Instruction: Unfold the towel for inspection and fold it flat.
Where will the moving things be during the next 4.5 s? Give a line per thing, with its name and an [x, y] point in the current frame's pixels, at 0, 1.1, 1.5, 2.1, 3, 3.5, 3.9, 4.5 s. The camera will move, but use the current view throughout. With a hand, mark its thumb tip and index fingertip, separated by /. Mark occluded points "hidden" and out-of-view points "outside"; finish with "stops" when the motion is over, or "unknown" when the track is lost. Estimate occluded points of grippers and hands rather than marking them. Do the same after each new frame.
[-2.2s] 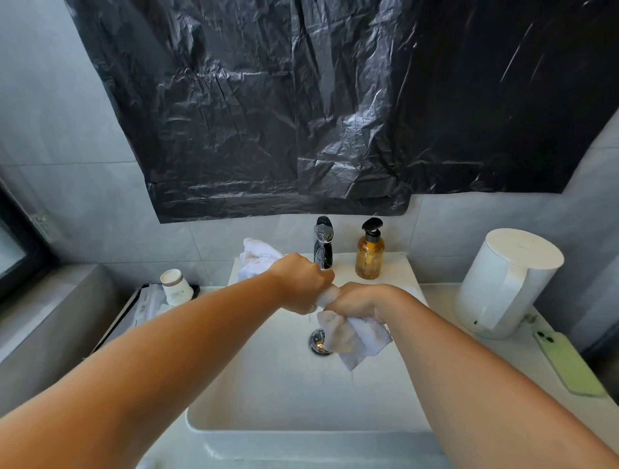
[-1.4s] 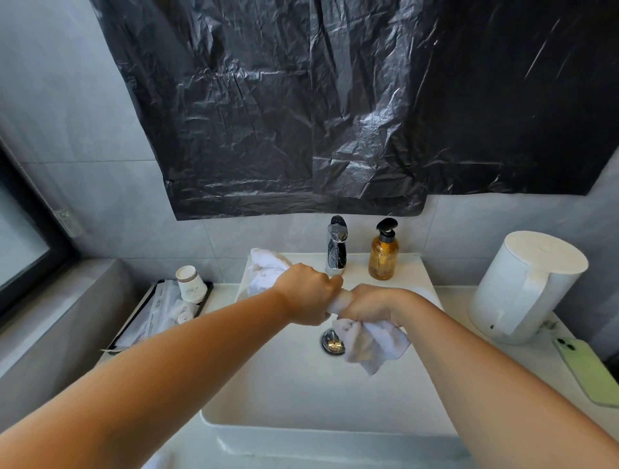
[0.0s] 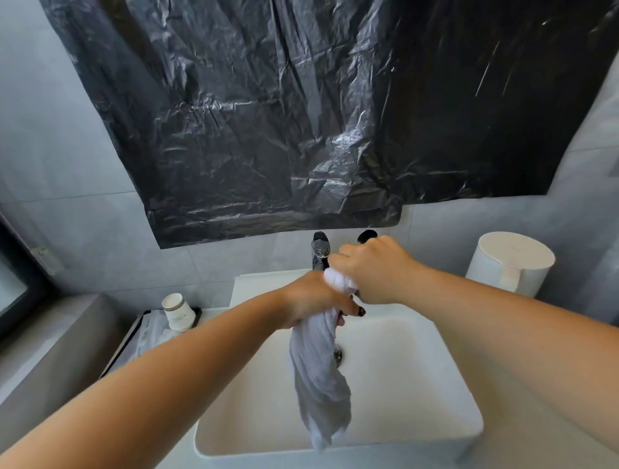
white towel with orange logo: [319, 353] [337, 331] [339, 328] [300, 358] [284, 409] [307, 437] outside outside
left hand: [355, 317]/[353, 306] [346, 329]/[331, 299] [349, 333]/[331, 300] [310, 307]/[294, 299] [269, 357]/[301, 347] [290, 418]/[315, 379] [304, 407]/[309, 383] [314, 382]/[316, 372]
right hand: [366, 294]/[345, 270] [351, 340]/[350, 343] [353, 346]/[352, 340] [339, 319]/[333, 294] [285, 364]/[279, 346] [307, 468]/[325, 448] outside/[334, 394] [325, 458]/[331, 420]

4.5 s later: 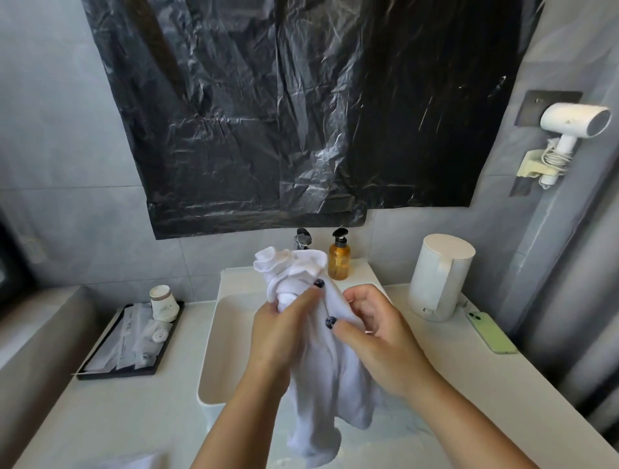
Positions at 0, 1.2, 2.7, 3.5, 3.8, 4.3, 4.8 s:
white towel with orange logo: [319, 353] [333, 353] [344, 320] [353, 342] [349, 340] [343, 358] [309, 363]
left hand: [322, 291]/[319, 296] [285, 299]/[284, 301] [333, 226]/[354, 244] [362, 255]/[365, 274] [346, 242]/[356, 267] [323, 278]/[322, 254] [314, 296]/[325, 297]
right hand: [333, 324]/[335, 307] [391, 267]/[395, 266] [351, 242]/[368, 262] [356, 293]/[371, 277] [362, 281]/[362, 267] [352, 268]/[354, 265] [327, 282]/[341, 280]

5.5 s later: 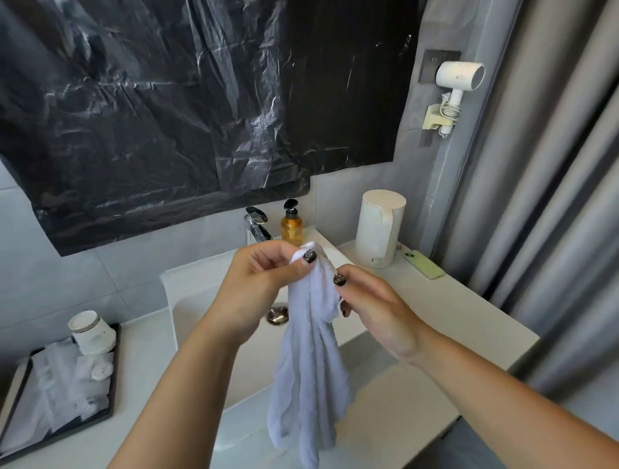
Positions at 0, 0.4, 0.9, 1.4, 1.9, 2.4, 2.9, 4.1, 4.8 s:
white towel with orange logo: [311, 353] [303, 330] [391, 303] [497, 283] [502, 284] [535, 287] [560, 297] [557, 265] outside
left hand: [317, 259]/[313, 270] [284, 232]/[302, 237] [338, 221]/[347, 224] [443, 217]/[444, 209] [414, 250]/[423, 235] [477, 247]/[461, 246] [483, 273]/[494, 270] [473, 241]/[452, 218] [578, 220]/[570, 216]
right hand: [330, 281]/[327, 297] [303, 366]/[297, 348] [446, 283]/[469, 287] [565, 347]/[567, 343] [550, 223]/[540, 228] [563, 231]/[589, 232] [593, 234]/[582, 230] [600, 196]/[591, 198] outside

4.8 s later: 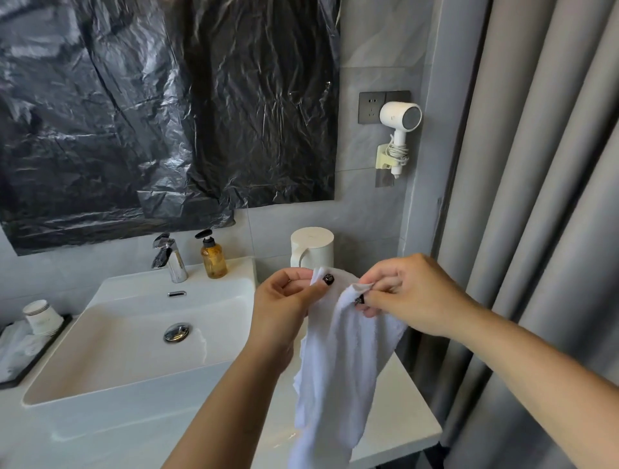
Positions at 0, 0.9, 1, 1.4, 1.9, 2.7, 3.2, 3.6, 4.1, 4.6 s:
white towel with orange logo: [340, 363] [358, 360] [357, 361] [329, 385] [329, 282] [333, 429] [326, 420] [329, 430] [327, 428] [350, 413]
left hand: [325, 285]/[320, 279] [336, 298]/[335, 280] [333, 287]/[333, 293] [304, 300]/[303, 304] [293, 263]/[293, 261] [308, 438]/[308, 442] [308, 429]/[293, 438] [313, 416]/[294, 390] [324, 427]/[307, 399] [210, 379]/[202, 354]
right hand: [368, 299]/[358, 295] [332, 275]/[329, 266] [333, 283]/[331, 259] [358, 329]/[374, 327] [356, 256]/[344, 242] [374, 445]/[365, 448] [354, 420]/[360, 429] [348, 408]/[347, 377] [335, 423]/[340, 389] [233, 392]/[246, 350]

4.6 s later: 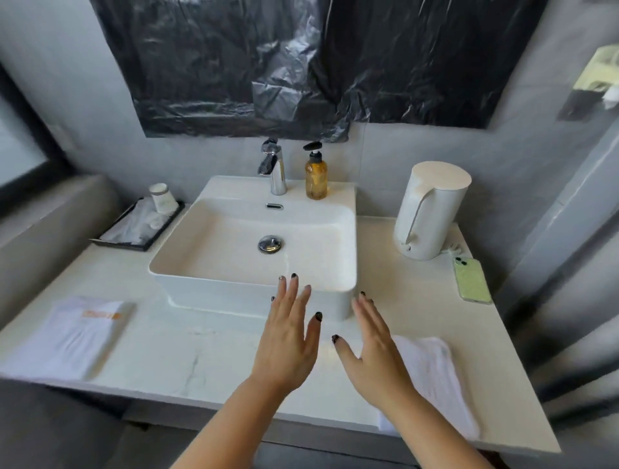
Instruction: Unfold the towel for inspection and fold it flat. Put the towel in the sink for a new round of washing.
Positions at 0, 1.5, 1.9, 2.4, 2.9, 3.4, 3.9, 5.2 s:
white towel with orange logo: [68, 337] [17, 286] outside [206, 174] [193, 173] [147, 147] [160, 161] [252, 164]
left hand: [317, 312]/[308, 281] [43, 283]/[41, 296] [99, 179]/[107, 175] [215, 209]/[215, 209] [233, 212]/[242, 211] [225, 178]/[222, 177] [183, 171]/[172, 180] [302, 170]/[307, 175]
right hand: [336, 332]/[354, 291] [97, 328]/[87, 327] [134, 221]/[127, 226] [288, 220]/[286, 208] [230, 214]/[229, 214] [235, 178]/[225, 178] [298, 157]/[305, 152] [318, 151]/[311, 142]

